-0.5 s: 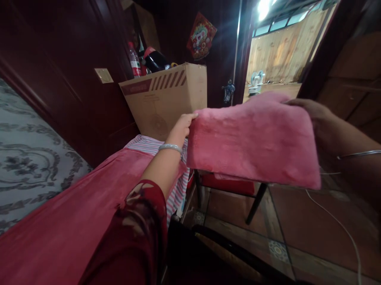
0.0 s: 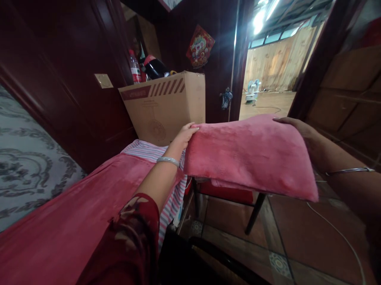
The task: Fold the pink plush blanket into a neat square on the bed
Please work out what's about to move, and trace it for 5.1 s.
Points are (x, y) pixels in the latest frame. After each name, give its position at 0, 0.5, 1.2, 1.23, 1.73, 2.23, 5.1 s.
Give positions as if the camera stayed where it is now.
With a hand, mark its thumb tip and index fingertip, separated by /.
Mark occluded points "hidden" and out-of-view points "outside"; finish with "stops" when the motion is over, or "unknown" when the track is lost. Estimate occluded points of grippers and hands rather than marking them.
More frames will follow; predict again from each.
small folded pink plush blanket: (250, 157) (247, 156) (249, 159) (248, 160) (244, 162) (205, 163) hidden
left hand: (200, 128)/(199, 123) (198, 130)/(195, 128) (212, 170)/(217, 152) (211, 173)/(217, 154) (201, 184)/(203, 181) (103, 262)/(105, 242) unknown

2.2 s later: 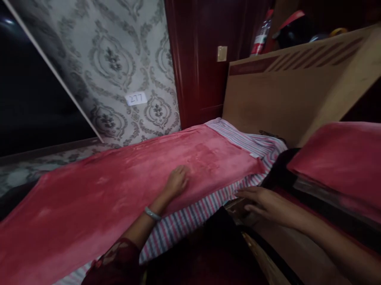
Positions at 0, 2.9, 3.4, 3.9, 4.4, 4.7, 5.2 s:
large pink plush blanket: (122, 194) (122, 194) (122, 194) (126, 173) (120, 170) (119, 167) (134, 174)
left hand: (187, 179)/(189, 169) (79, 192)/(87, 188) (76, 193)/(80, 193) (65, 189)/(70, 188) (57, 187)/(61, 187) (54, 186)/(58, 187) (61, 186)/(65, 187)
right hand: (245, 205)/(232, 196) (171, 167)/(171, 168) (143, 167)/(142, 170) (138, 173)/(138, 169) (139, 172)/(138, 171) (142, 169)/(142, 172) (139, 165)/(140, 168)

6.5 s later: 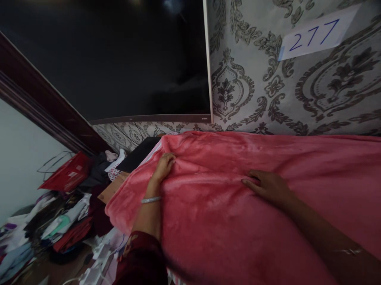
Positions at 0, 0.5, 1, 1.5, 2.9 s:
large pink plush blanket: (253, 206) (250, 205) (252, 201) (252, 204) outside
left hand: (174, 161)/(176, 161) (160, 155)/(162, 152) (144, 153)/(141, 148) (168, 162)/(172, 158) (169, 207)/(165, 189)
right hand: (243, 179)/(250, 184) (242, 179)/(248, 185) (242, 179)/(248, 184) (242, 179)/(250, 185) (365, 228)/(358, 226)

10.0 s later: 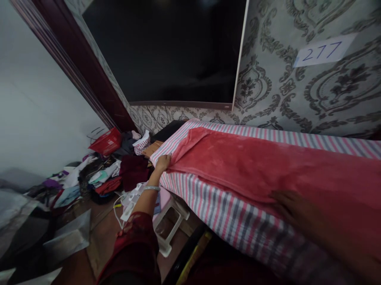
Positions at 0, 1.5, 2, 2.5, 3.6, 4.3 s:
large pink plush blanket: (277, 178) (259, 175) (256, 172) (259, 174) (264, 173) (222, 168)
left hand: (171, 153)/(170, 162) (188, 120)/(188, 119) (186, 129)/(183, 136) (176, 145)/(174, 146) (178, 140)/(176, 142) (180, 142)/(176, 140)

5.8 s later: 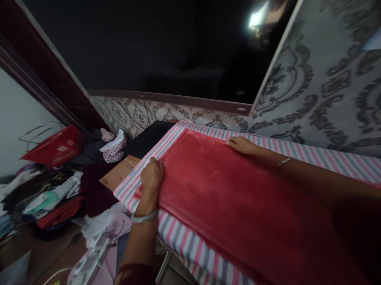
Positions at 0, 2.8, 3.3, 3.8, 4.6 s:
large pink plush blanket: (262, 218) (292, 224) (294, 221) (297, 216) (286, 202)
left hand: (161, 161)/(155, 163) (151, 153)/(147, 158) unknown
right hand: (226, 142)/(228, 146) outside outside unknown

